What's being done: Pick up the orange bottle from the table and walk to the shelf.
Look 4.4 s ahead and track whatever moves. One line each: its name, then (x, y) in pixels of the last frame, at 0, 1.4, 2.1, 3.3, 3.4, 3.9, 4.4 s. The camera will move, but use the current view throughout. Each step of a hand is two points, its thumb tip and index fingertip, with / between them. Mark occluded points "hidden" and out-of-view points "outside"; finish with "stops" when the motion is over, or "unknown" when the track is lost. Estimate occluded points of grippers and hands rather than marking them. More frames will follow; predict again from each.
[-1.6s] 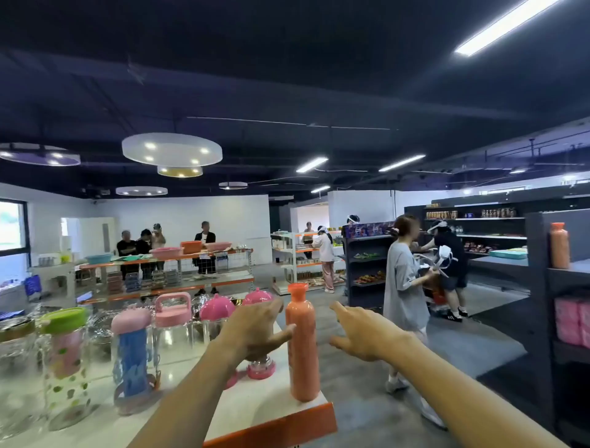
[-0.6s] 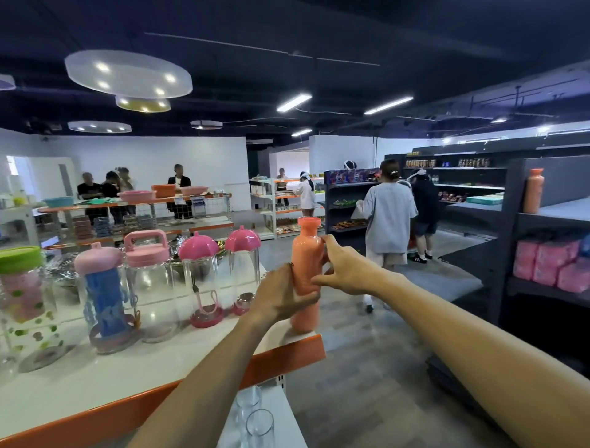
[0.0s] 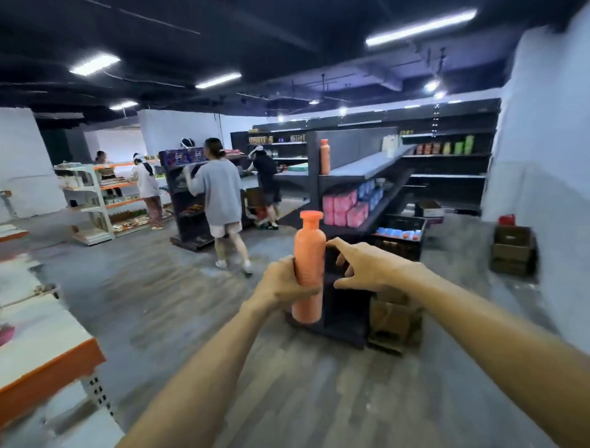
orange bottle: (309, 268) (414, 347) (446, 295) (455, 236) (456, 232) (440, 217) (421, 204)
left hand: (320, 287)/(303, 273) (415, 361)/(417, 350) (451, 304)/(449, 297) (459, 236)/(455, 239) (461, 232)/(455, 235) (444, 221)/(438, 219) (426, 207)/(420, 206)
right hand: (333, 285)/(326, 243) (437, 375)/(444, 369) (468, 311)/(470, 307) (470, 245)/(469, 243) (470, 240)/(468, 238) (454, 223)/(451, 221) (432, 208)/(427, 206)

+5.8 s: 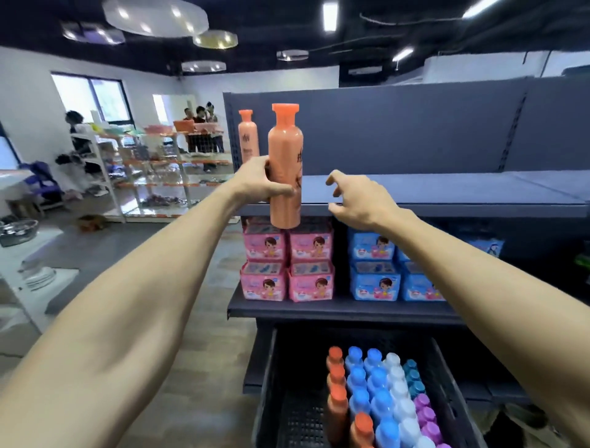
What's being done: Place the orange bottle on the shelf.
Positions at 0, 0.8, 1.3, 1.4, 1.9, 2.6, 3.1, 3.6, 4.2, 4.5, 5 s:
orange bottle: (286, 167) (238, 156) (238, 156) (239, 156) (242, 157) (237, 155) (241, 152) (245, 148) stops
left hand: (294, 194)/(289, 176) (241, 169)/(243, 161) (242, 172)/(245, 160) (242, 173)/(246, 160) (253, 182)/(226, 173) (247, 182)/(231, 176) (246, 179)/(233, 176) (249, 175)/(238, 172) (252, 176)/(240, 172) (251, 178)/(234, 174) (250, 169)/(238, 169)
right hand: (333, 201)/(329, 181) (268, 174)/(266, 163) (266, 166)/(264, 153) (265, 168)/(263, 154) (264, 171)/(265, 161) (272, 177)/(275, 169) (271, 181)/(276, 178) (276, 180)/(279, 175) (276, 170)/(279, 167) (275, 171)/(277, 168) (290, 163)/(293, 161)

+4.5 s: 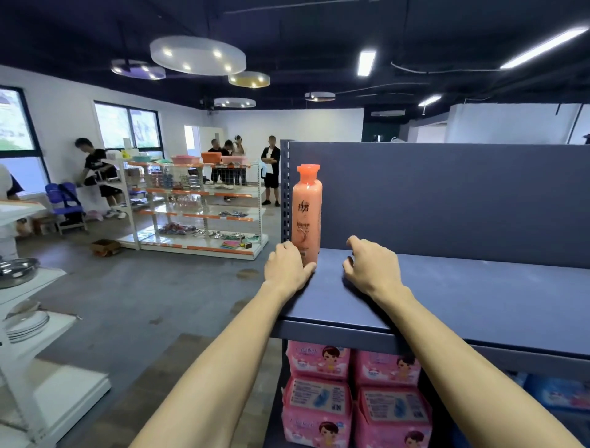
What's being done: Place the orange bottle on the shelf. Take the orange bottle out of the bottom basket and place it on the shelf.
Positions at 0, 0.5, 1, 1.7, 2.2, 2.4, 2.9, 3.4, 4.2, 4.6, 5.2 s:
orange bottle: hidden hidden hidden outside outside outside outside outside outside outside (449, 410)
left hand: (313, 261)/(288, 250) (323, 257)/(301, 252) (384, 257)/(366, 246) outside outside outside outside outside outside outside (375, 401)/(369, 382)
right hand: (352, 255)/(353, 249) (390, 256)/(392, 250) (474, 265)/(477, 257) outside outside outside outside outside outside outside (429, 363)/(450, 343)

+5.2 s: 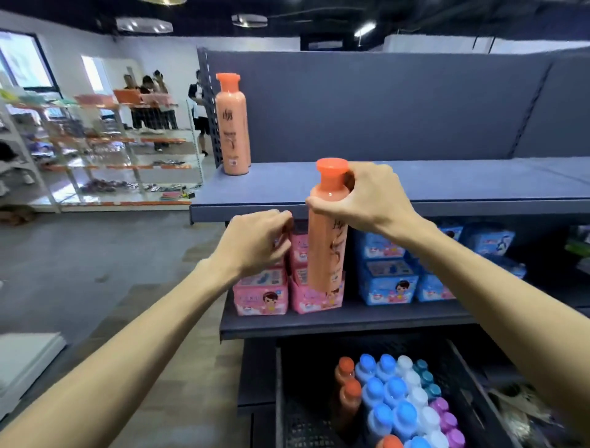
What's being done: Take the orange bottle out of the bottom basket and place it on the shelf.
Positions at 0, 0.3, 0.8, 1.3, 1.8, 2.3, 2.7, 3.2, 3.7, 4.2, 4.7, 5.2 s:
orange bottle: (328, 226) (320, 151) (312, 131) (307, 141) (300, 141) (250, 136) (230, 132) stops
left hand: (285, 238)/(283, 231) (280, 165)/(277, 158) (265, 141)/(262, 134) (268, 162)/(265, 155) (242, 175)/(239, 167) (218, 181)/(214, 176) (206, 174)/(203, 170) (203, 166)/(199, 163) (200, 157)/(197, 153) (202, 167)/(196, 163) (233, 163)/(226, 159) (321, 171)/(318, 165)
right hand: (313, 196)/(333, 190) (302, 105)/(329, 113) (294, 89)/(327, 97) (287, 109)/(322, 104) (291, 185)/(306, 174) (242, 179)/(262, 167) (222, 173)/(243, 163) (218, 167)/(242, 157) (220, 166)/(244, 157) (223, 167)/(245, 160) (272, 176)/(284, 168) (359, 179)/(369, 174)

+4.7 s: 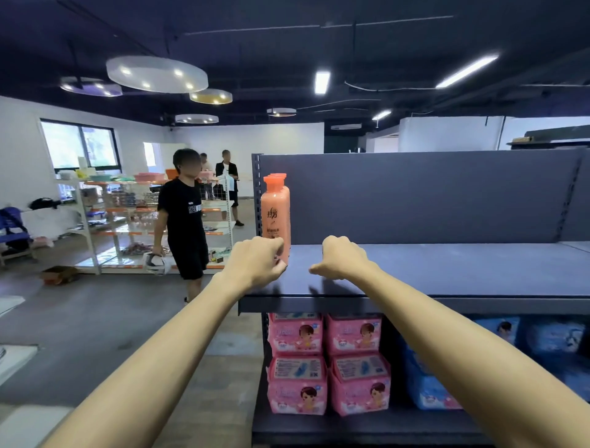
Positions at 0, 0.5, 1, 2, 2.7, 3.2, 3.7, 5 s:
orange bottle: hidden hidden outside outside outside outside outside (388, 279)
left hand: (283, 256)/(276, 252) (367, 265)/(363, 258) (415, 396)/(408, 388) outside outside outside outside (328, 271)/(323, 268)
right hand: (318, 268)/(331, 261) (407, 274)/(416, 268) (445, 389)/(453, 381) outside outside outside outside (365, 242)/(376, 241)

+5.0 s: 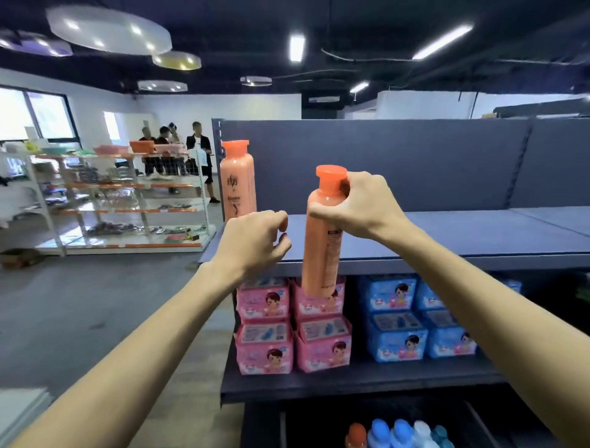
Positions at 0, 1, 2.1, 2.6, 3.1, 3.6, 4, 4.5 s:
orange bottle: (324, 232) (298, 199) (301, 197) (279, 199) (233, 199) stops
left hand: (283, 235)/(279, 232) (255, 202)/(247, 202) (248, 215)/(239, 215) (232, 232)/(225, 233) (210, 229)/(200, 231) (212, 225)/(203, 227) (203, 230)/(195, 232) (235, 228)/(227, 227)
right hand: (316, 203)/(328, 203) (288, 171)/(309, 177) (289, 215)/(313, 204) (268, 230)/(291, 213) (228, 233)/(244, 217) (224, 230)/(241, 215) (225, 229)/(241, 215) (250, 225)/(272, 213)

